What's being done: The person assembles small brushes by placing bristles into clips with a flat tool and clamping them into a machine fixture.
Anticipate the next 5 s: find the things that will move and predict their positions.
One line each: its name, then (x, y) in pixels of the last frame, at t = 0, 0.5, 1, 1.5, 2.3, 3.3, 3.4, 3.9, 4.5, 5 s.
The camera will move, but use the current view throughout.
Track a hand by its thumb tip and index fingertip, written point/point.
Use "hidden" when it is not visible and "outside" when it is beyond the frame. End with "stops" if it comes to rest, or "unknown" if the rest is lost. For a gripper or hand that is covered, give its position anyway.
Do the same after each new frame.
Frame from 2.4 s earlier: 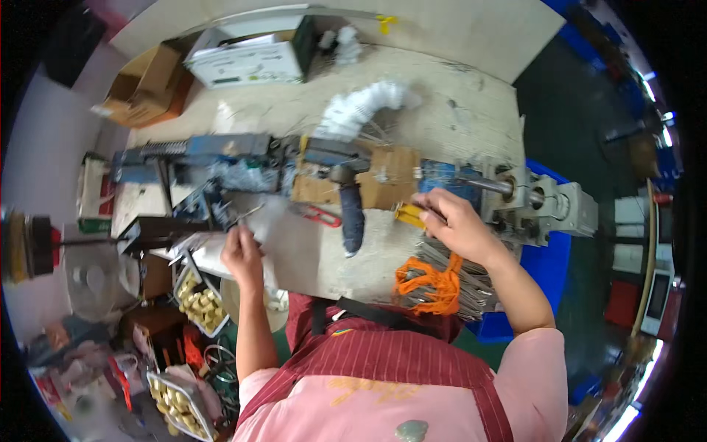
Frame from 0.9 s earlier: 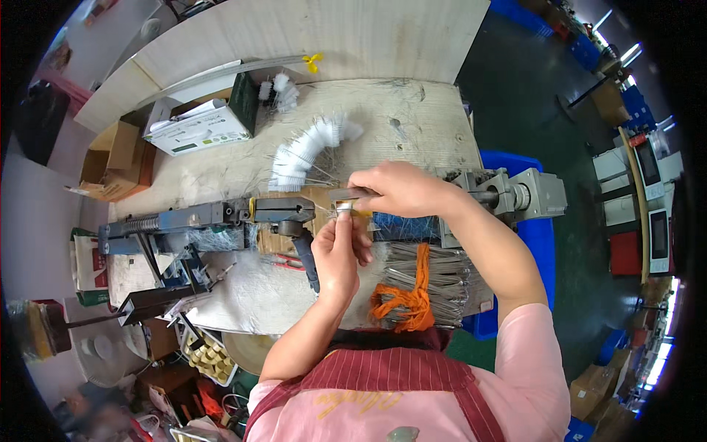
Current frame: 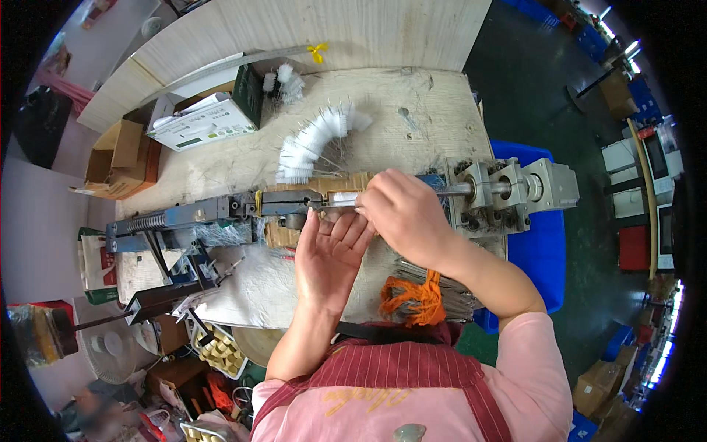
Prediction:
flat metal blade: (340, 203) (355, 196) (362, 185) (384, 272) (354, 269) (425, 226) (460, 243) (501, 257) (481, 254) (462, 201)
clamp with dark wrapped lever: (319, 252) (319, 252) (319, 252) (319, 252) (344, 259) (302, 249) (320, 249) stops
U-shaped metal wire: hidden hidden hidden hidden hidden hidden hidden (478, 270) (439, 250) (433, 225)
left hand: (310, 212)/(347, 199) (310, 211)/(346, 206) (350, 218)/(355, 205) (271, 299)/(288, 304) (302, 295)/(281, 271) (279, 269)/(274, 260) (274, 270)/(272, 261) (297, 258)/(300, 250) (384, 248)/(386, 240) (404, 228)/(400, 225)
right hand: (366, 209)/(375, 201) (383, 222)/(371, 191) (392, 214)/(382, 187) (385, 286)/(379, 265) (375, 281)/(377, 251) (440, 232)/(448, 228) (468, 254)/(479, 250) (496, 263)/(504, 257) (483, 264)/(486, 256) (476, 213)/(477, 204)

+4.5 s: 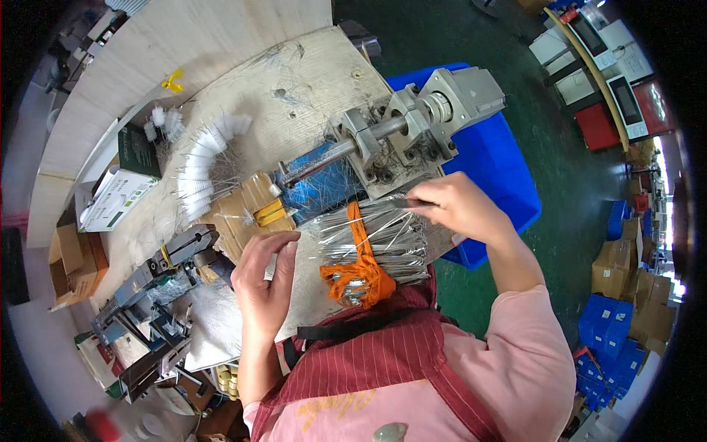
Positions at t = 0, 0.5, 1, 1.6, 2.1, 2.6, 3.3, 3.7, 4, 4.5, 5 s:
flat metal blade: (409, 203) (341, 165) (255, 229) (218, 224) (215, 223) (268, 272) (292, 234) (336, 161) (290, 176) (238, 182) (243, 197)
yellow slotted block: (270, 213) (270, 213) (270, 213) (270, 213) (270, 213) (270, 213) (273, 231) (305, 182) (264, 193) (243, 193) (261, 209)
clamp with dark wrapped lever: (223, 269) (223, 269) (223, 269) (241, 269) (224, 289) (238, 268) (231, 276) stops
white brush bristles: hidden hidden hidden hidden hidden hidden (187, 321) (265, 265) (251, 205) (233, 217) (232, 217)
U-shaped metal wire: (359, 219) (317, 207) (232, 229) hidden hidden (218, 231) stops
left hand: (291, 246)/(290, 237) (294, 221)/(296, 218) (228, 235)/(226, 232) (250, 257)/(249, 257) (239, 291)/(262, 286) (284, 267)/(256, 264) (199, 319)/(211, 322) (281, 267)/(296, 277) (268, 204)/(285, 211) (249, 215)/(270, 219) (244, 218)/(265, 213)
right hand: (415, 213)/(415, 203) (364, 171)/(358, 160) (270, 207)/(262, 201) (233, 229)/(242, 221) (231, 222)/(237, 213) (274, 281)/(274, 259) (302, 220)/(293, 214) (319, 179)/(318, 166) (295, 182)/(287, 162) (254, 171)/(252, 164) (261, 204)/(263, 193)

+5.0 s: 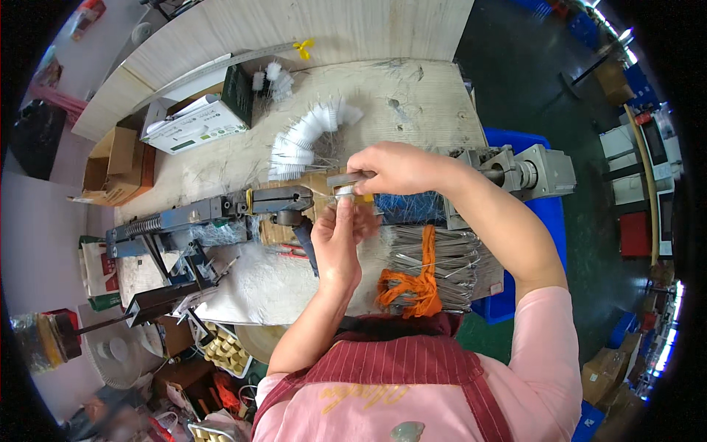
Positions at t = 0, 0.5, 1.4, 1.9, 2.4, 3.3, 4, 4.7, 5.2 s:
flat metal blade: (344, 179) (373, 150) (349, 184) (345, 183) (375, 252) (373, 250) (342, 137) (476, 257) (455, 213)
clamp with dark wrapped lever: (307, 245) (307, 245) (307, 245) (307, 245) (307, 245) (307, 245) (277, 248) (312, 240) (312, 240)
white brush bristles: (345, 192) (333, 197) (334, 196) (337, 192) (337, 192) (337, 192) (318, 129) hidden hidden
U-shaped metal wire: hidden hidden hidden hidden hidden hidden hidden (455, 248) (422, 223)
left hand: (341, 198)/(359, 202) (303, 200)/(340, 190) (302, 206)/(338, 198) (311, 202)/(341, 194) (349, 267)/(359, 257) (321, 283)/(304, 266) (263, 262)/(268, 257) (322, 252)/(327, 248) (417, 243)/(427, 237)
right hand: (359, 192)/(362, 183) (393, 165)/(379, 154) (377, 199)/(376, 181) (377, 216)/(356, 183) (384, 266)/(373, 243) (381, 255)/(383, 223) (345, 146)/(345, 144) (478, 262)/(486, 254) (474, 211)/(477, 202)

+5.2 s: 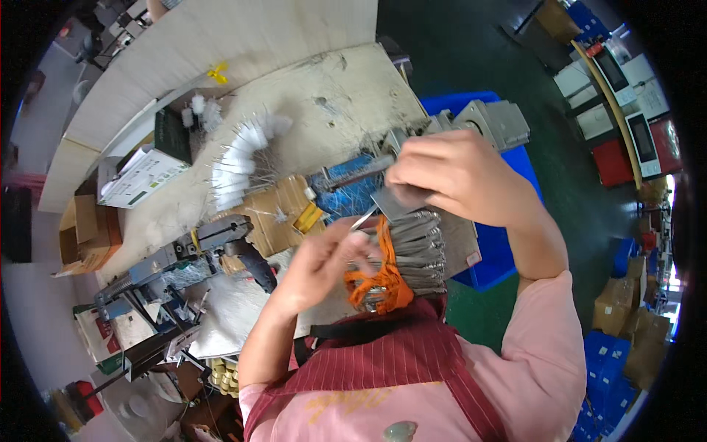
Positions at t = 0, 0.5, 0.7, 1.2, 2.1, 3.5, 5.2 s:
flat metal blade: (393, 200) (296, 212) (271, 211) (252, 215) (291, 274) (380, 184) (273, 233)
yellow slotted block: (309, 218) (309, 218) (309, 218) (309, 218) (309, 218) (348, 197) (304, 216)
white brush bristles: hidden hidden hidden hidden hidden (305, 195) (272, 215)
U-shaped metal wire: (365, 218) (274, 219) (233, 228) (256, 216) (301, 196) stops
left hand: (362, 240)/(376, 230) (271, 224)/(268, 222) (219, 244)/(222, 239) (273, 251)/(272, 251) (306, 274)/(291, 264) (306, 197)/(322, 208) (243, 227)/(278, 205)
right hand: (415, 192)/(413, 183) (314, 199)/(309, 189) (284, 210)/(288, 201) (267, 216)/(274, 209) (289, 280)/(296, 258) (359, 194)/(354, 174) (304, 216)/(302, 207)

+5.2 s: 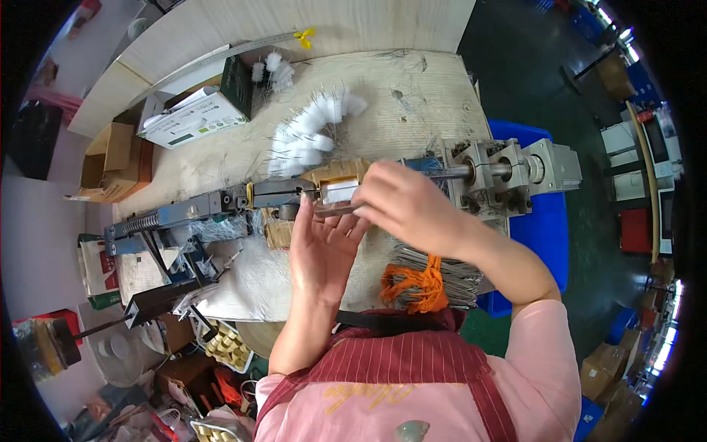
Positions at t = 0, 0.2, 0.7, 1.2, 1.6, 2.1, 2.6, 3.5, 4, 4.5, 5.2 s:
flat metal blade: (335, 210) (334, 191) (349, 196) (364, 201) (388, 256) (377, 226) (365, 192) (469, 264) (480, 245) (460, 234) (527, 228)
clamp with dark wrapped lever: (319, 244) (319, 244) (319, 244) (319, 244) (319, 244) (341, 242) (265, 245) (306, 238) stops
U-shaped metal wire: hidden hidden hidden hidden hidden hidden hidden hidden hidden (435, 239) (482, 228)
left hand: (301, 197)/(339, 183) (295, 200)/(337, 186) (294, 198)/(337, 190) (371, 215)/(370, 199) (202, 335)/(222, 335) (223, 330)/(213, 332) (245, 261)/(240, 253) (277, 267)/(283, 263) (298, 268)/(304, 266) (330, 267)/(333, 267) (329, 243)/(332, 233)
right hand: (371, 201)/(370, 191) (365, 196)/(372, 186) (373, 215)/(360, 182) (399, 211)/(389, 191) (376, 275)/(380, 259) (366, 270)/(374, 256) (386, 185)/(392, 184) (464, 272)/(476, 269) (482, 250)/(489, 247) (460, 242)/(468, 234) (533, 230)/(538, 225)

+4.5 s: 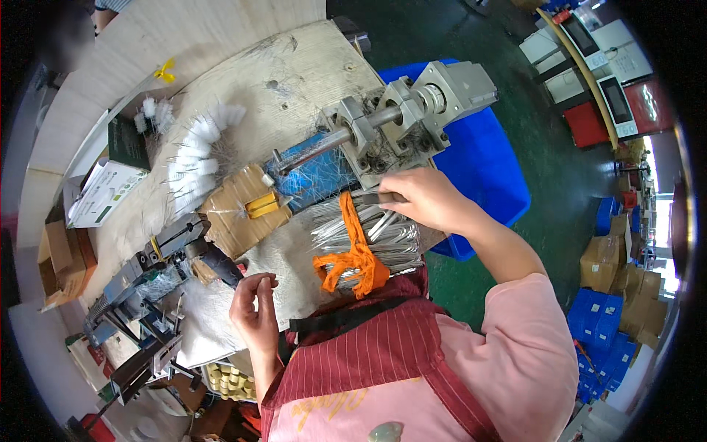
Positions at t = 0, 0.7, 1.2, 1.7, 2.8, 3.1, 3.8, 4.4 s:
flat metal blade: (381, 198) (444, 166) (326, 189) (225, 215) (213, 227) (262, 269) (276, 215) (318, 157)
yellow slotted block: (262, 206) (262, 206) (262, 206) (262, 206) (262, 206) (262, 206) (271, 192) (282, 176)
clamp with dark wrapped lever: (221, 263) (221, 263) (221, 263) (221, 263) (241, 256) (234, 259) (228, 270) (228, 270)
white brush bristles: hidden hidden hidden hidden hidden hidden (189, 306) (285, 182)
U-shaped metal wire: (359, 212) (397, 184) (256, 154) (186, 238) (208, 220) (215, 215) stops
left hand: (263, 281)/(267, 280) (242, 262)/(242, 251) (227, 183)/(224, 177) (177, 257)/(177, 252) (278, 251)/(281, 262) (277, 266)/(251, 260) (192, 309)/(202, 309) (285, 188)/(304, 200)
right hand: (384, 206)/(389, 195) (453, 166)/(456, 158) (300, 134)/(299, 126) (236, 209)/(237, 199) (228, 218)/(230, 205) (263, 277)/(266, 254) (291, 206)/(280, 198) (301, 173)/(300, 150)

